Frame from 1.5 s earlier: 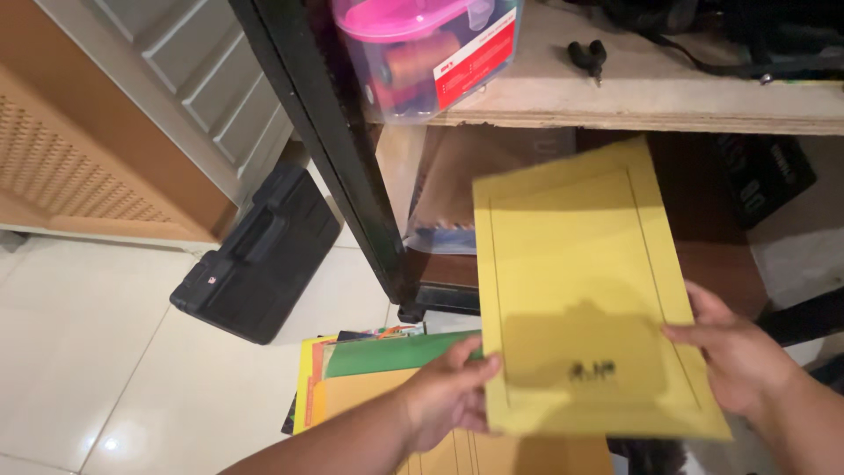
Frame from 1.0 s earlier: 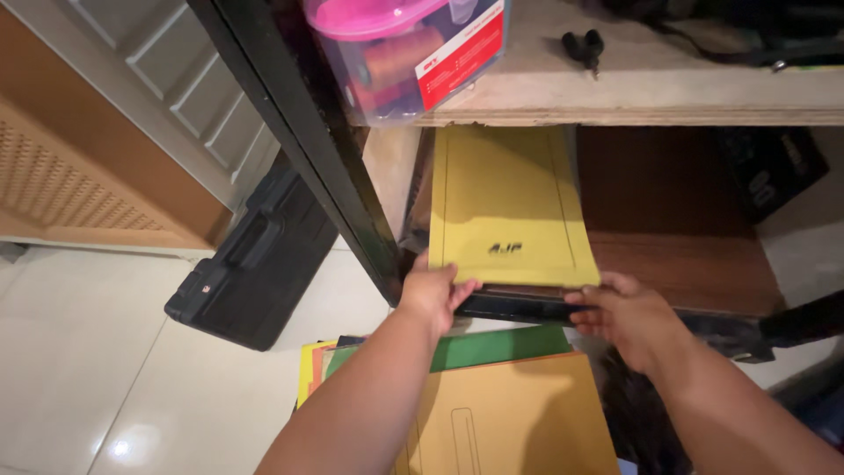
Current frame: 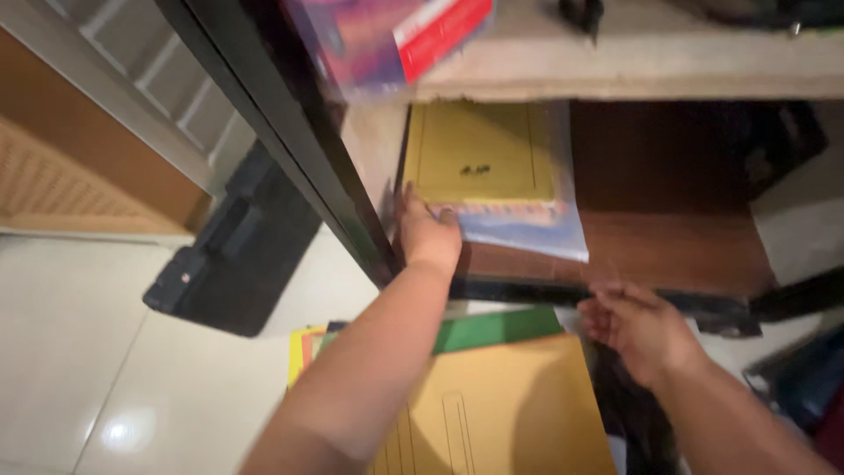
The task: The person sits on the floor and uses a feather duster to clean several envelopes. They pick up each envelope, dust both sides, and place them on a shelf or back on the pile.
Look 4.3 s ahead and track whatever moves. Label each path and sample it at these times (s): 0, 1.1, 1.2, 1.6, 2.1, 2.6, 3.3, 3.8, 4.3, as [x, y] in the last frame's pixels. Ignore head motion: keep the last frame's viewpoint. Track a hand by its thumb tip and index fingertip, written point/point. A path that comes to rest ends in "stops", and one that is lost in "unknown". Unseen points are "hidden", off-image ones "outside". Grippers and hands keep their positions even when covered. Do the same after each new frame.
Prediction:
yellow AJP folder: [479, 142] [479, 234] stops
brown feather duster: [626, 416] [652, 454] [645, 438] [691, 438] [639, 375] [560, 449] [461, 469] outside outside
left hand: [445, 213]/[419, 192] [400, 458]/[399, 371] [393, 468]/[399, 379] outside/[343, 383] [342, 463]/[321, 383] [337, 427]/[315, 387] [301, 381]/[326, 381] [344, 429]/[344, 383] outside/[361, 374]
right hand: [607, 296]/[599, 295] outside outside outside outside outside outside outside outside

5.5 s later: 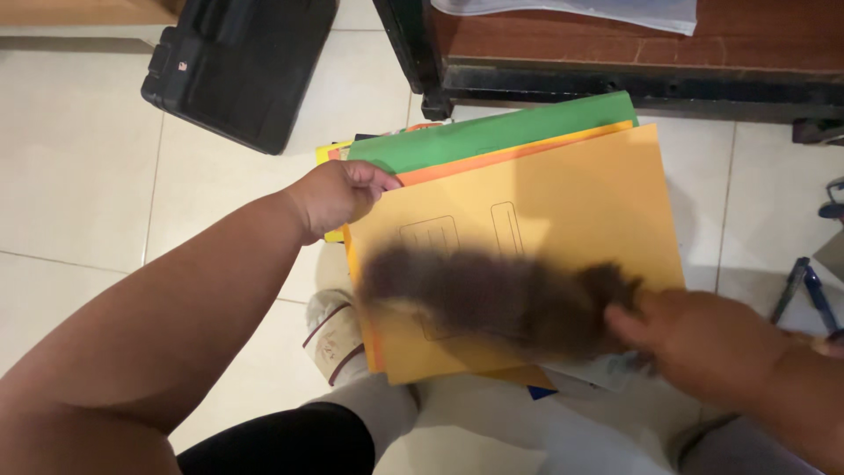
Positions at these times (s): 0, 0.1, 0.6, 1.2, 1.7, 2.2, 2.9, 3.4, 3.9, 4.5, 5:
amber folder with printed label boxes: [514, 251] [514, 254] [512, 253] [546, 203] [551, 204] [523, 211] [533, 219] [524, 231] [525, 244] [509, 226] [524, 238]
brown feather duster: [501, 301] [507, 352] [631, 177] [744, 40] outside [660, 93] [559, 234] [553, 205] [511, 325] [611, 182] [525, 251]
left hand: [380, 199]/[396, 201] [380, 199]/[396, 201] [379, 194]/[396, 194] [375, 195]/[380, 188] [369, 223]/[395, 210] [395, 247]/[379, 179] [388, 203]/[380, 165] [370, 144]/[400, 160] [384, 155]/[405, 157] [391, 188]/[411, 157] [394, 186]/[409, 161]
right hand: [659, 346]/[613, 312] [662, 348]/[623, 320] [747, 281]/[739, 248] [796, 207]/[811, 204] outside [751, 241]/[756, 219] [677, 313]/[665, 284] [637, 309]/[632, 289] [675, 345]/[639, 318] [711, 286]/[701, 258] [655, 332]/[636, 315]

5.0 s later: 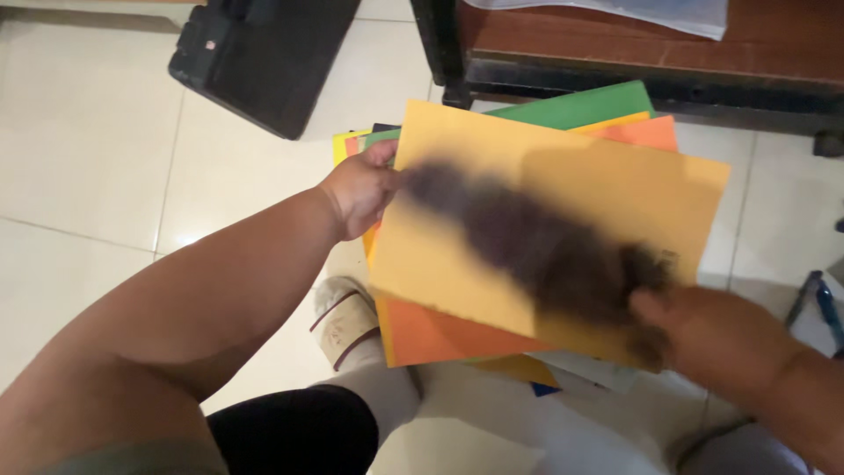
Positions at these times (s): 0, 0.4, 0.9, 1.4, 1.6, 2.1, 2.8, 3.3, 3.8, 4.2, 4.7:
amber folder with printed label boxes: [543, 235] [536, 232] [525, 218] [574, 235] [541, 235] [577, 203] outside outside outside outside outside
brown feather duster: [541, 248] [539, 304] [730, 237] [702, 208] stops
left hand: [412, 175]/[429, 150] [413, 173]/[431, 144] [406, 150]/[426, 120] [401, 82]/[418, 57] [390, 56]/[393, 64] [414, 123]/[430, 133] [452, 225]/[477, 138] [451, 210]/[485, 126] [454, 205]/[487, 129] [455, 213]/[482, 132] [452, 215]/[454, 131]
right hand: [671, 338]/[652, 321] [697, 342]/[673, 316] [766, 313]/[756, 291] [725, 253]/[716, 280] [713, 260]/[652, 291] [726, 265]/[704, 256] [753, 68]/[737, 50] outside outside outside [774, 300]/[799, 299]

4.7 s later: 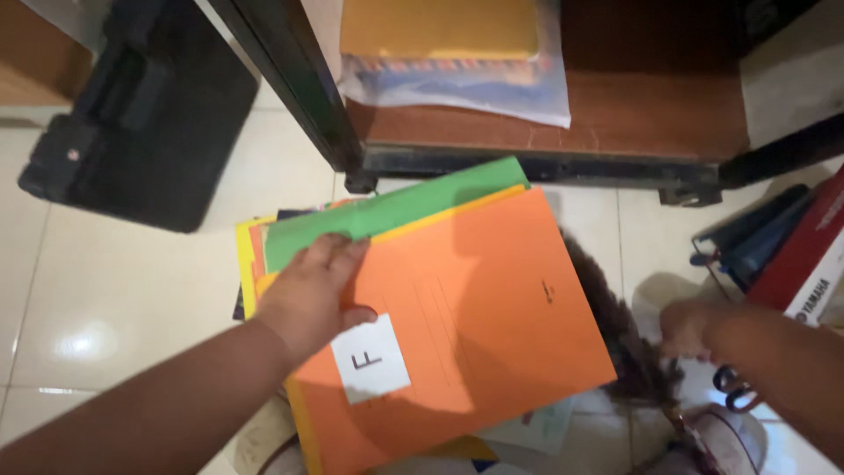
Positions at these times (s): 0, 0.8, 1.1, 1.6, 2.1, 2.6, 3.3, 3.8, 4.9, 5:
orange folder with F label: [448, 323] [448, 323] [448, 323] [448, 323] [448, 341] [461, 328] [436, 333] [429, 328] stops
brown feather duster: [613, 323] [678, 230] [478, 395] [498, 289] [429, 341] [415, 412] [491, 300] [486, 364] [602, 191] [584, 193]
left hand: [370, 319]/[366, 235] [274, 347]/[257, 290] [291, 349]/[266, 280] [292, 329]/[273, 280] [293, 299]/[283, 292] [285, 292]/[290, 287] [288, 295]/[290, 288] [282, 283]/[283, 279] [285, 294]/[280, 263] [288, 296]/[298, 270]
right hand: [656, 351]/[674, 347] [701, 375]/[704, 337] [636, 424]/[582, 374] [587, 404]/[558, 357] [560, 417]/[520, 376] [542, 424]/[500, 381] [607, 380]/[575, 342] [625, 380]/[585, 350] [628, 288]/[638, 272] [614, 293]/[626, 282]

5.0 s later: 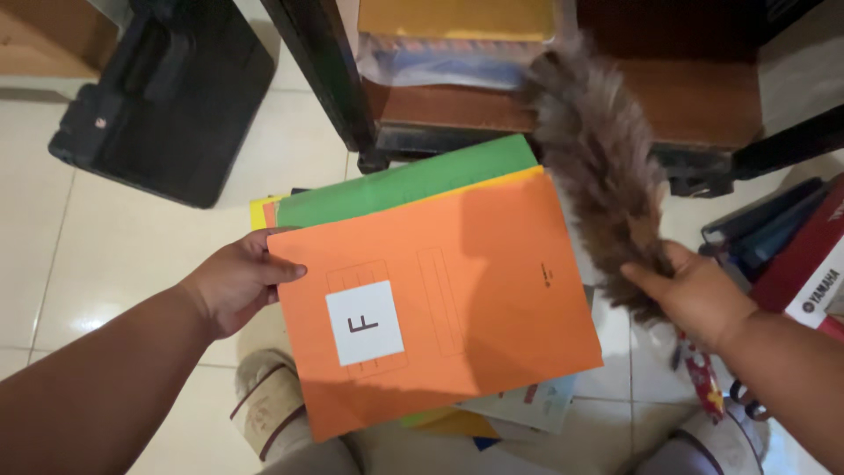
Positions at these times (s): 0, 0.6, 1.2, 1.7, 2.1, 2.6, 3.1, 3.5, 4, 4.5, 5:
orange folder with F label: [438, 301] [467, 245] [461, 277] [477, 283] [477, 275] [468, 269] [465, 263] [473, 269] [487, 281] [474, 272] [468, 268]
brown feather duster: [600, 172] [708, 114] [581, 172] [501, 250] [454, 279] [460, 342] [506, 325] [475, 335] [495, 245] [507, 331] [528, 288]
left hand: [303, 266]/[313, 243] [243, 249]/[246, 247] [309, 310]/[340, 287] [333, 308]/[310, 268] [322, 297]/[327, 285] [322, 298]/[324, 284] [323, 295]/[327, 286] [320, 299]/[329, 282] [311, 285]/[328, 284] [325, 300]/[327, 287] [323, 298]/[326, 288]
right hand: [631, 270]/[643, 260] [696, 236]/[700, 215] [644, 290]/[648, 241] [595, 358]/[571, 330] [574, 357]/[542, 314] [609, 358]/[573, 323] [650, 338]/[609, 301] [614, 348]/[581, 320] [597, 360]/[577, 325] [659, 368]/[614, 327] [654, 339]/[620, 298]

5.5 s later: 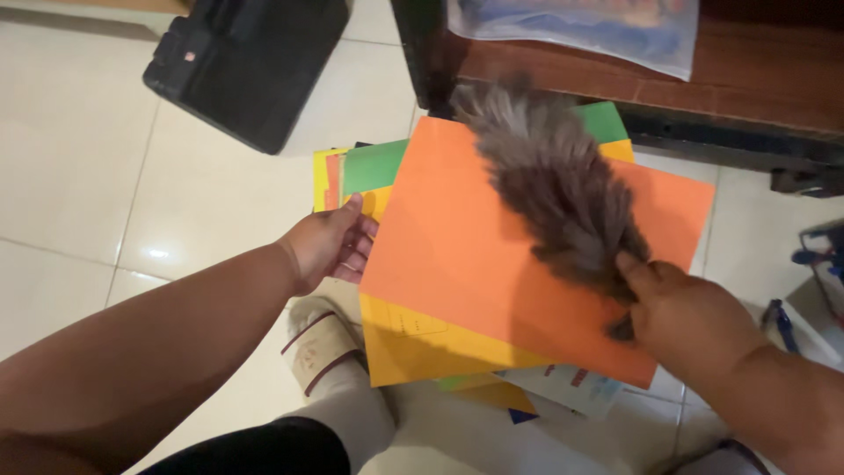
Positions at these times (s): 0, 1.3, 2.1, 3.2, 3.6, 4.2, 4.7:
orange folder with F label: [534, 248] [519, 228] [498, 253] [532, 216] [535, 214] [511, 211] [536, 215]
brown feather duster: [561, 198] [695, 311] [710, 209] stops
left hand: [356, 198]/[376, 240] [384, 240]/[401, 214] [304, 116]/[363, 131] [439, 204]/[428, 169] [442, 203]/[433, 173] [462, 194]/[467, 186] [440, 207]/[432, 177]
right hand: [629, 334]/[619, 300] [725, 339]/[720, 316] [682, 369]/[645, 315] [654, 266]/[667, 222] [623, 323]/[603, 277] [585, 395]/[534, 366] [591, 377]/[550, 348]

